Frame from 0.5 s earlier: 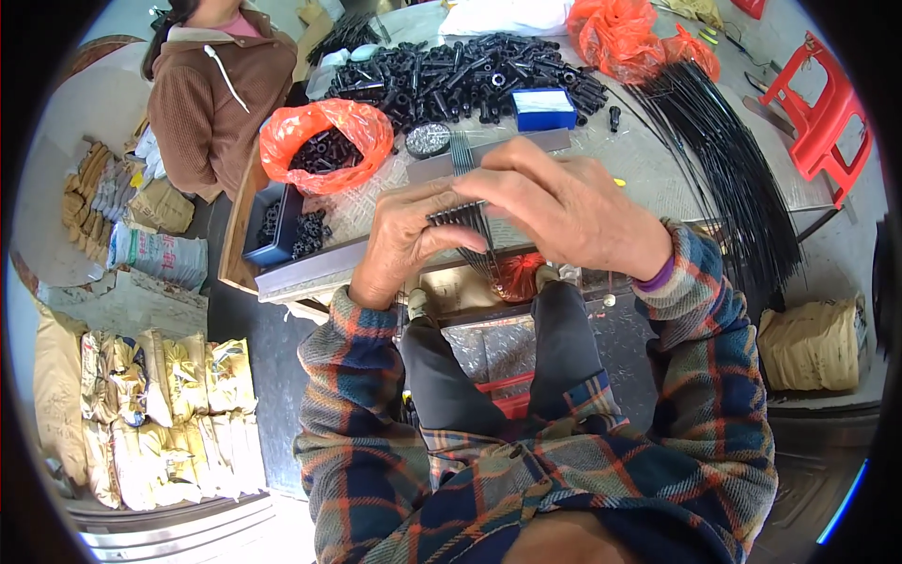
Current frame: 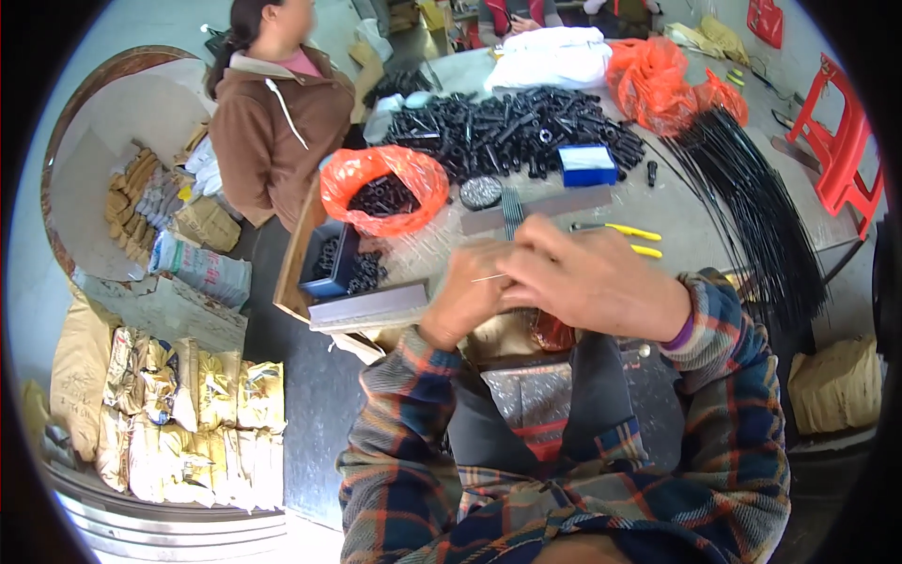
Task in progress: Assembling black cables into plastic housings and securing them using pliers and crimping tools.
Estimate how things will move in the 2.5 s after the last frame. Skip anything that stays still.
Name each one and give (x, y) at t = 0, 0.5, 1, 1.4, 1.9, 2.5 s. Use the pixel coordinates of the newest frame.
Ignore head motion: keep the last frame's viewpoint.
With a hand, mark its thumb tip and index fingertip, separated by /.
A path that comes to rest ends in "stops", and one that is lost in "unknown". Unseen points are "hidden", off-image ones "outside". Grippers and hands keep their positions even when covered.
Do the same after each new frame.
bundle of thin black cables: (513, 221) (514, 257) (575, 404) (495, 349) (524, 355) (524, 396)
left hand: (546, 313)/(543, 259) (532, 322)/(546, 279) (497, 378)/(475, 354) (509, 392)/(510, 375) (543, 402)/(539, 394) (536, 410)/(555, 422)
right hand: (533, 289)/(523, 264) (607, 408)/(592, 402) (765, 481)/(765, 464) (551, 445)/(543, 441) (533, 421)/(531, 417) (570, 403)/(546, 387)

